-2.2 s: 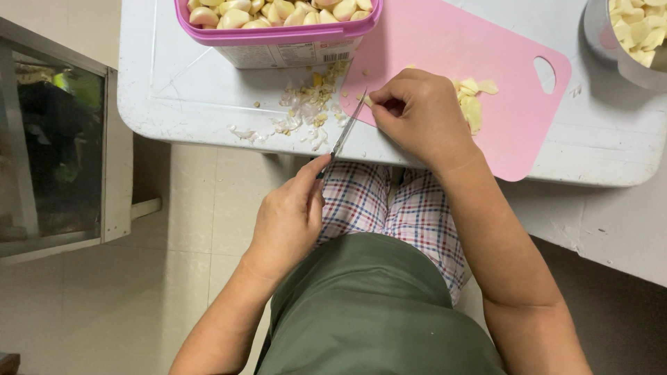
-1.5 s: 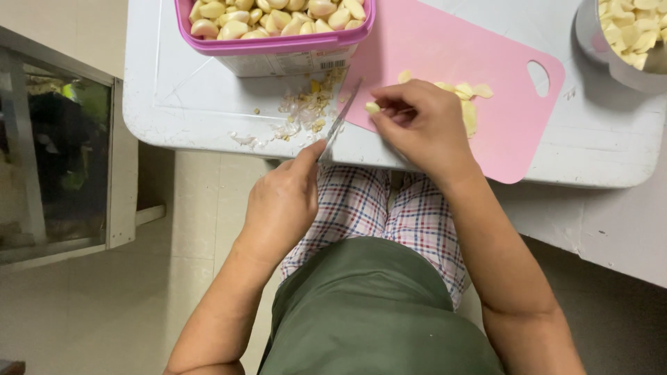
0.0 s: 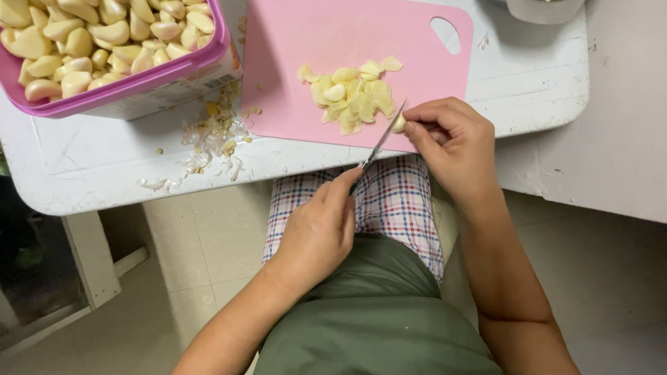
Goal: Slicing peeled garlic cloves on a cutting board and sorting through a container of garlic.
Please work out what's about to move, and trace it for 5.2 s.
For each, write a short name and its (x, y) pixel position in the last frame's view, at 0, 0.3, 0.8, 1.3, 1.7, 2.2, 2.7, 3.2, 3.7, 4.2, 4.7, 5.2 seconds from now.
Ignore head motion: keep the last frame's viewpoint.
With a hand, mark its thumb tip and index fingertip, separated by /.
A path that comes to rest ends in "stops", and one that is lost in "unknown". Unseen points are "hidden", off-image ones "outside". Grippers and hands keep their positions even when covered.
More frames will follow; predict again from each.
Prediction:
small knife with black handle: (379, 145) (380, 141) (385, 143) (384, 143) (383, 141) (381, 140) (382, 132) (372, 132) (378, 132) stops
left hand: (347, 202)/(360, 169) (347, 195)/(360, 160) (346, 204)/(364, 171) (342, 203)/(364, 169) (338, 203)/(363, 167) (340, 196)/(360, 167) (350, 183)/(365, 157) (345, 174)/(355, 152) (345, 179)/(360, 153) (341, 195)/(358, 164) (343, 189)/(361, 158) (340, 189)/(356, 161)

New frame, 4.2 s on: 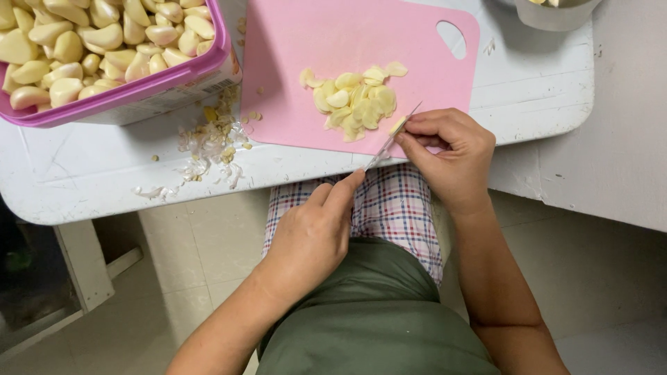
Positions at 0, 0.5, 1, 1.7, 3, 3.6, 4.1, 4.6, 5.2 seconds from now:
small knife with black handle: (386, 148) (386, 144) (383, 142) (381, 143) (386, 142) (390, 133) (385, 138) stops
left hand: (344, 205)/(361, 174) (345, 199)/(364, 167) (342, 198)/(359, 170) (341, 196)/(358, 168) (343, 198)/(360, 172) (352, 187)/(365, 162) (349, 189)/(363, 165) (346, 195)/(360, 167) (343, 199)/(357, 173)

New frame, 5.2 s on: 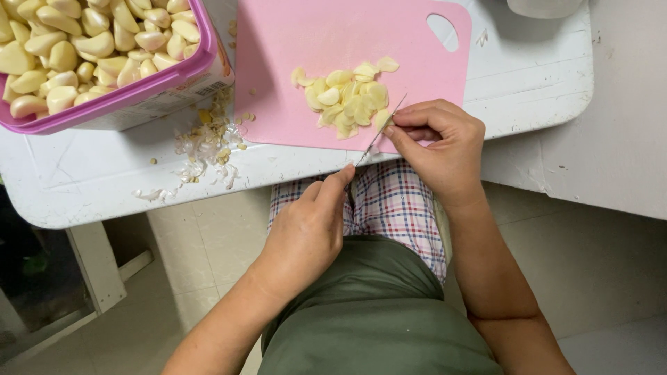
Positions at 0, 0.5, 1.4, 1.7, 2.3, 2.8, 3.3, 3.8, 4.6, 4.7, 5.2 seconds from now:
small knife with black handle: (375, 139) (381, 131) (373, 138) (371, 142) (374, 137) (381, 126) (365, 144) (368, 141) (371, 141) (372, 140) (380, 127)
left hand: (337, 196)/(351, 169) (345, 189)/(358, 161) (333, 196)/(348, 168) (334, 202)/(349, 174) (340, 194)/(354, 167) (347, 181)/(359, 156) (329, 195)/(344, 169) (328, 195)/(344, 166) (331, 198)/(348, 171) (332, 197)/(349, 170) (344, 181)/(356, 157)

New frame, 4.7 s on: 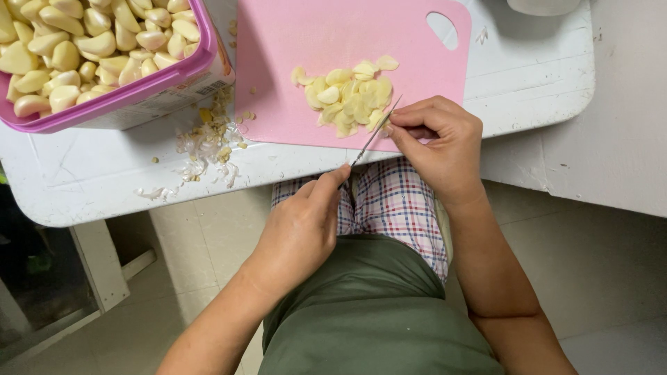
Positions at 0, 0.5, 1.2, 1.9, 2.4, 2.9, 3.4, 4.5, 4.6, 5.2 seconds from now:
small knife with black handle: (371, 139) (380, 125) (373, 137) (374, 137) (383, 124) (366, 141) (369, 142) (383, 125) (386, 121) (367, 137)
left hand: (332, 195)/(348, 168) (344, 179)/(355, 156) (334, 195)/(348, 166) (338, 192)/(351, 168) (347, 179)/(358, 154) (331, 192)/(345, 165) (328, 202)/(345, 172) (346, 180)/(358, 156) (349, 176)/(360, 150) (331, 184)/(344, 163)

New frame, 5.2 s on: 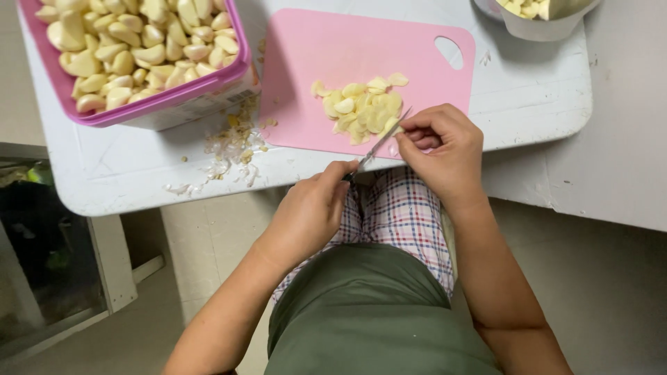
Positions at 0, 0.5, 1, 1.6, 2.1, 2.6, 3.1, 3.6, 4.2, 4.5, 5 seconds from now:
small knife with black handle: (377, 145) (372, 141) (377, 142) (378, 154) (375, 144) (372, 139) (358, 128) (355, 141) (297, 116) (296, 117) (280, 124)
pink cutting board: (368, 84) (368, 84) (368, 84) (368, 84) (368, 84) (368, 84) (368, 84) (368, 84) (368, 84) (378, 79) (398, 105)
peeled garlic clove: (397, 130) (400, 132) (412, 131) hidden hidden hidden hidden hidden hidden hidden hidden
pile of garlic slices: (363, 107) (363, 107) (363, 107) (363, 107) (363, 107) (363, 107) (363, 107) (363, 107) (363, 107) (368, 95) (382, 120)
left hand: (342, 187)/(355, 169) (341, 182)/(351, 161) (346, 186)/(352, 156) (350, 191)/(355, 157) (349, 183)/(352, 149) (344, 181)/(348, 145) (326, 188)/(329, 143) (331, 185)/(333, 147) (285, 173)/(275, 138) (285, 172)/(274, 138) (272, 173)/(257, 141)
right hand: (397, 132)/(403, 122) (405, 135)/(411, 126) (405, 133)/(408, 118) (478, 45)/(495, 26) (400, 161)/(400, 144) (396, 170)/(383, 168) (330, 192)/(334, 195) (408, 151)/(404, 141) (454, 154)/(491, 126) (471, 131)/(489, 103) (484, 153)/(485, 133)

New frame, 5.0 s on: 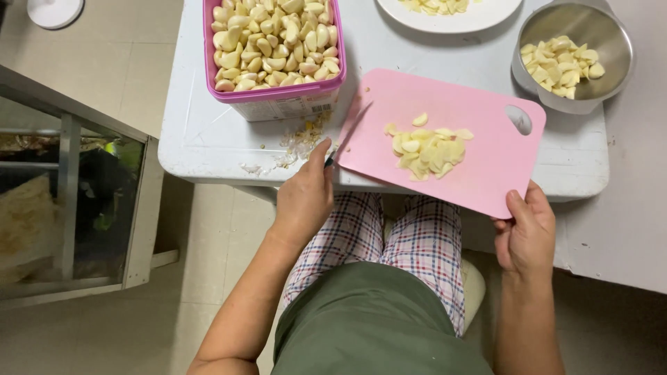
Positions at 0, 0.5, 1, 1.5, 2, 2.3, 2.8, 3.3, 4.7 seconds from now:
small knife with black handle: (348, 133) (359, 148) (338, 119) (522, 56) outside outside outside outside outside
pink cutting board: (442, 142) (468, 150) (477, 157) outside outside outside outside (557, 95) outside
pile of garlic slices: (428, 149) (452, 160) (460, 168) (522, 1) outside hidden hidden hidden hidden
left hand: (330, 171)/(326, 143) (335, 187)/(334, 156) (328, 155)/(328, 120) (462, 96)/(458, 89) outside outside outside (398, 20)/(407, 9) outside
right hand: (511, 192)/(513, 178) (538, 211)/(540, 198) (554, 224)/(554, 210) (576, 80)/(599, 67) (570, 7)/outside (586, 8)/outside (613, 32)/(643, 9) (597, 173)/(612, 157) (613, 29)/(645, 13)

